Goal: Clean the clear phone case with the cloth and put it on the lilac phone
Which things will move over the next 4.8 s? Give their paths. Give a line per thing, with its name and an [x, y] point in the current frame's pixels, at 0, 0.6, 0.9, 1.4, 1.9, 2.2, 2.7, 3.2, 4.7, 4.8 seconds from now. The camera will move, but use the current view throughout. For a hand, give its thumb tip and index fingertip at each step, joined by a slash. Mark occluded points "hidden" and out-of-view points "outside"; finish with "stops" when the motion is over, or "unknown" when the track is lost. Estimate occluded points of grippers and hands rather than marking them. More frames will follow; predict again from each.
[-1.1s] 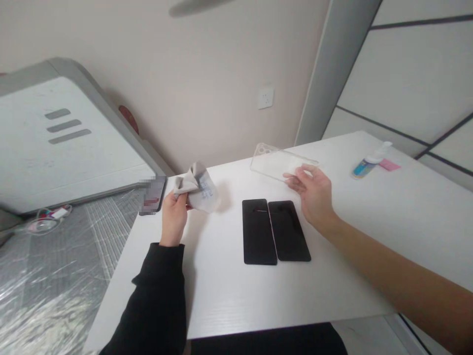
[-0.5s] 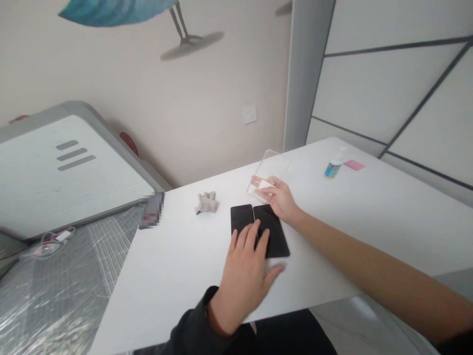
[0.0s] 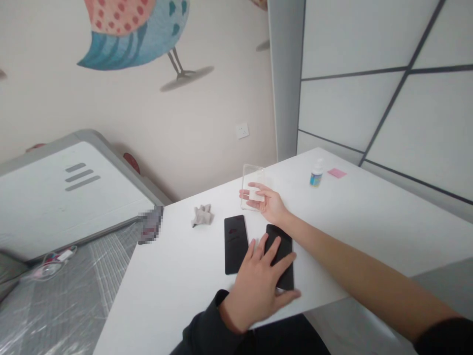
clear phone case: [253, 186] [259, 179] [267, 173] [237, 218] [242, 211] [245, 207] [247, 204] [238, 221] [234, 233] [233, 233]
lilac phone: [280, 256] [279, 250] [268, 255] [193, 223] [198, 229] [208, 238] [211, 240] [210, 239] [227, 233] [226, 233]
left hand: [297, 294]/[294, 253] [284, 269]/[271, 231] [269, 276]/[259, 236] [180, 224]/[199, 213] [184, 231]/[206, 222] [195, 239]/[217, 230] [199, 245]/[224, 236] [200, 254]/[216, 232] [231, 244]/[229, 221] [231, 246]/[229, 222]
right hand: [254, 195]/[250, 186] [260, 185]/[254, 179] [265, 178]/[262, 173] [236, 205]/[229, 201] [235, 210]/[230, 205] [234, 205]/[232, 204] [234, 216]/[230, 203] [226, 239]/[222, 220] unknown

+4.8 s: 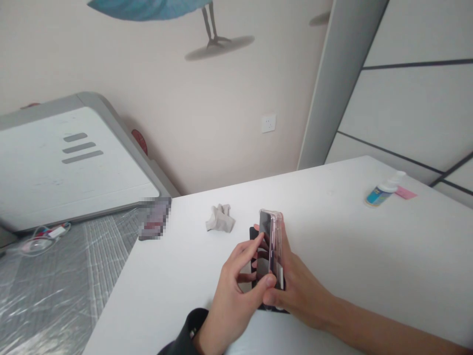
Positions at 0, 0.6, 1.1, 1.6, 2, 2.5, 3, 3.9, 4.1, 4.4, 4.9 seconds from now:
clear phone case: [276, 254] [276, 253] [273, 245] [265, 240] [248, 231] [248, 230] [248, 230] [249, 224] [256, 226] [270, 241] [305, 249]
lilac phone: [268, 254] [267, 252] [273, 245] [265, 239] [248, 230] [247, 229] [248, 229] [249, 223] [256, 225] [270, 239] [305, 248]
left hand: [274, 275]/[266, 236] [276, 279]/[265, 237] [253, 262]/[245, 229] [265, 271]/[269, 246] [247, 248]/[254, 236] [245, 247]/[252, 238] [249, 248]/[252, 237] [252, 254]/[252, 230] [256, 259]/[258, 233] [272, 275]/[277, 249] [286, 323]/[266, 248]
right hand: [263, 297]/[271, 216] [260, 301]/[270, 218] [279, 228]/[259, 223] [269, 224]/[258, 230] [261, 241]/[248, 233] [259, 250]/[248, 232] [259, 250]/[251, 227] [264, 247]/[256, 228] [275, 221]/[259, 220] [270, 222]/[264, 220] [297, 231]/[300, 214]

